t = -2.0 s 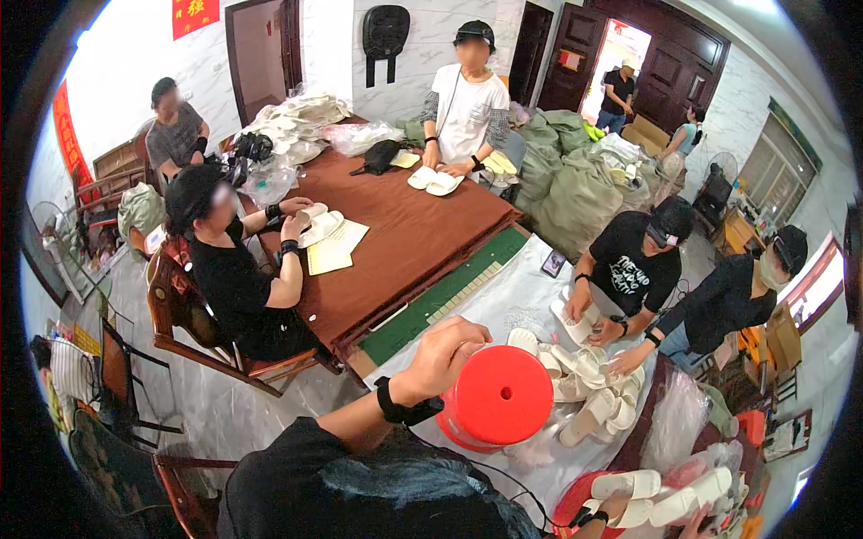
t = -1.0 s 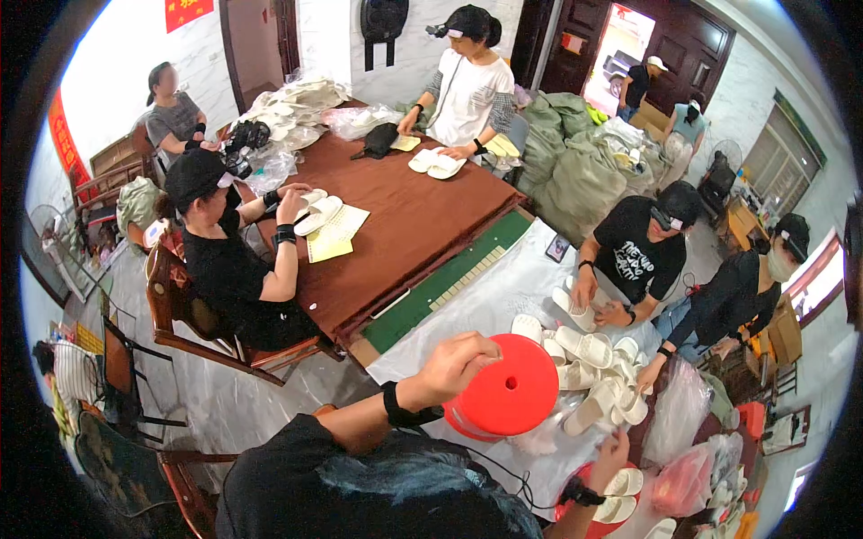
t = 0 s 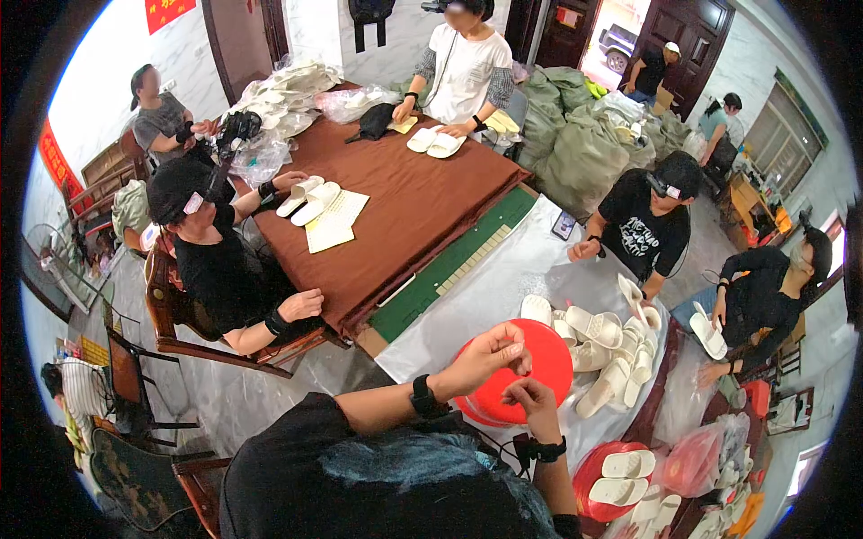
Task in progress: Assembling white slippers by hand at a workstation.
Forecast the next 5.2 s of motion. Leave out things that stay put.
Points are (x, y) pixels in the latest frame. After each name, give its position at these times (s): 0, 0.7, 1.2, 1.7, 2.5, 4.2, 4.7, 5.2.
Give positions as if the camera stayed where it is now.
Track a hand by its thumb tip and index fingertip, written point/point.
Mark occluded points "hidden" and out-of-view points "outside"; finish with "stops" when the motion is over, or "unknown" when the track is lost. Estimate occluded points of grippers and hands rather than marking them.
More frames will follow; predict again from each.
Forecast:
left hand: (518, 345)/(520, 347) (536, 345)/(540, 327) (529, 348)/(534, 332) (518, 348)/(535, 331) stops
right hand: (514, 388)/(508, 390) (546, 365)/(545, 369) stops

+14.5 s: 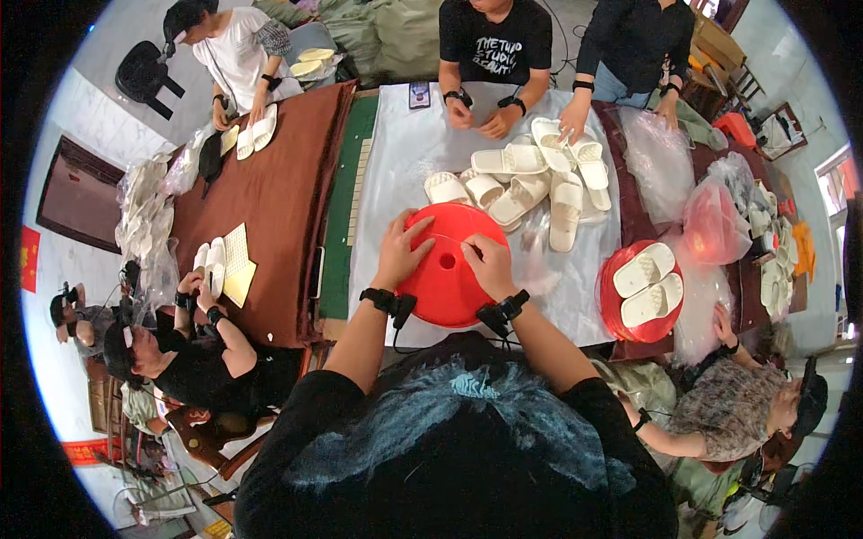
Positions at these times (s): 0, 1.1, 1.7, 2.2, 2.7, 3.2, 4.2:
white slipper: (565, 213) (565, 213) (565, 213) (565, 213) (565, 198) (569, 173) (437, 271)
white slipper: (510, 160) (510, 160) (510, 160) (510, 160) (510, 160) (510, 160) (500, 245)
thin clear plastic tie: (449, 240) (453, 248) (457, 251) (450, 237) (450, 248) (422, 253) (382, 263)
left hand: (432, 243)/(431, 219) (396, 230)/(395, 228) (448, 259)/(452, 234) (453, 266)/(452, 262) (443, 258)/(435, 265) (413, 252)/(415, 257) (369, 257)/(372, 264)
right hand: (464, 245)/(468, 246) (462, 252)/(466, 253) (471, 250)/(473, 249) (467, 273)/(468, 270) (546, 207)/(548, 199) (572, 186)/(568, 179) (497, 270)/(491, 253)

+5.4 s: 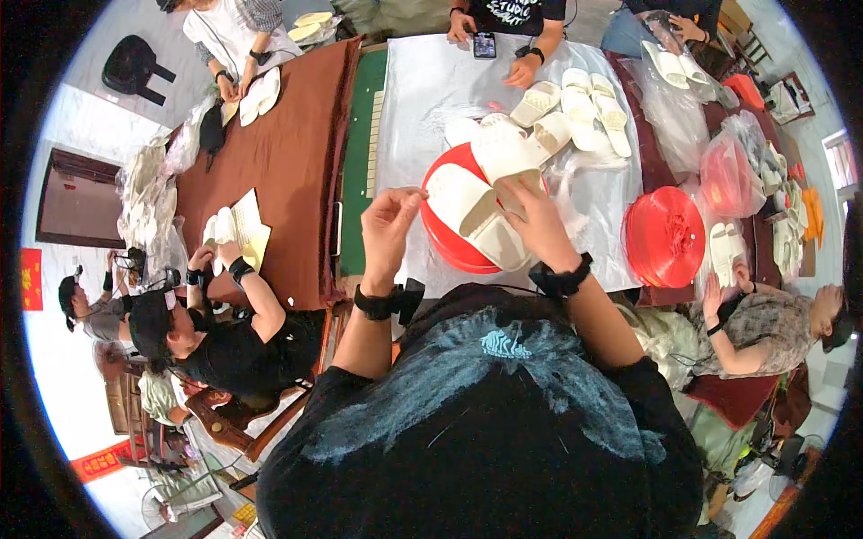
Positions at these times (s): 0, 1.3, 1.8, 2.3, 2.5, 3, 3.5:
thin clear plastic tie: (429, 194) (533, 284) (529, 272) (528, 272) (528, 268) (510, 220) (499, 208)
left hand: (413, 197)/(414, 204) (527, 273)/(516, 281) (515, 247)/(515, 259) (513, 242)/(513, 250) (513, 241)/(514, 247) (462, 225)/(469, 222) (437, 179)/(427, 174)
right hand: (507, 210)/(506, 176) (544, 290)/(551, 287) (538, 268)/(545, 267) (541, 277)/(553, 277) (538, 272)/(550, 272) (522, 234)/(531, 237) (508, 220)/(517, 221)

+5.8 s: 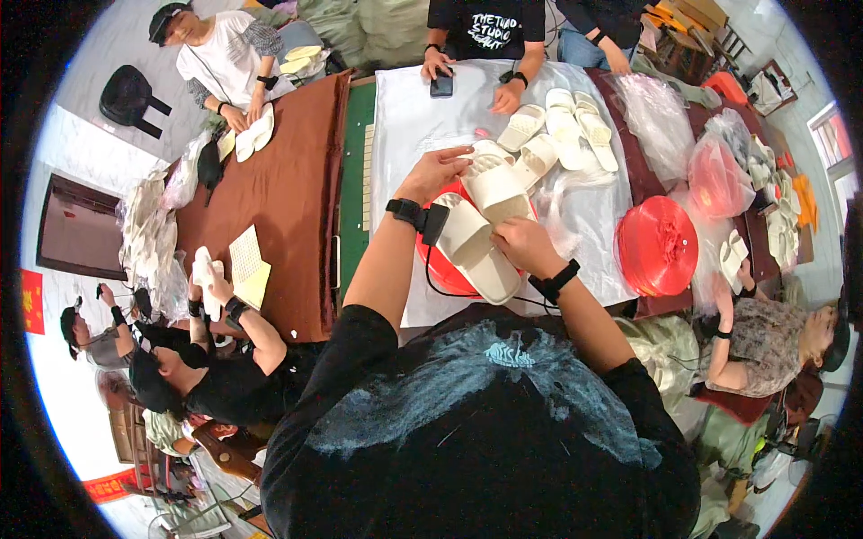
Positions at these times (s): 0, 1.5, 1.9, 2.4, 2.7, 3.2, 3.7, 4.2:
left hand: (466, 162)/(472, 152) (436, 184)/(435, 177) (455, 190)/(457, 189) (456, 190)/(459, 189) (456, 191)/(459, 193) (453, 193)/(453, 191) (463, 192)/(463, 190) (468, 191)/(468, 189)
right hand: (494, 237)/(502, 238) (451, 184)/(452, 173) (462, 175)/(464, 175) (461, 178)/(464, 177) (461, 182)/(464, 181) (458, 186)/(462, 187) (466, 185)/(470, 187) (471, 184)/(476, 184)

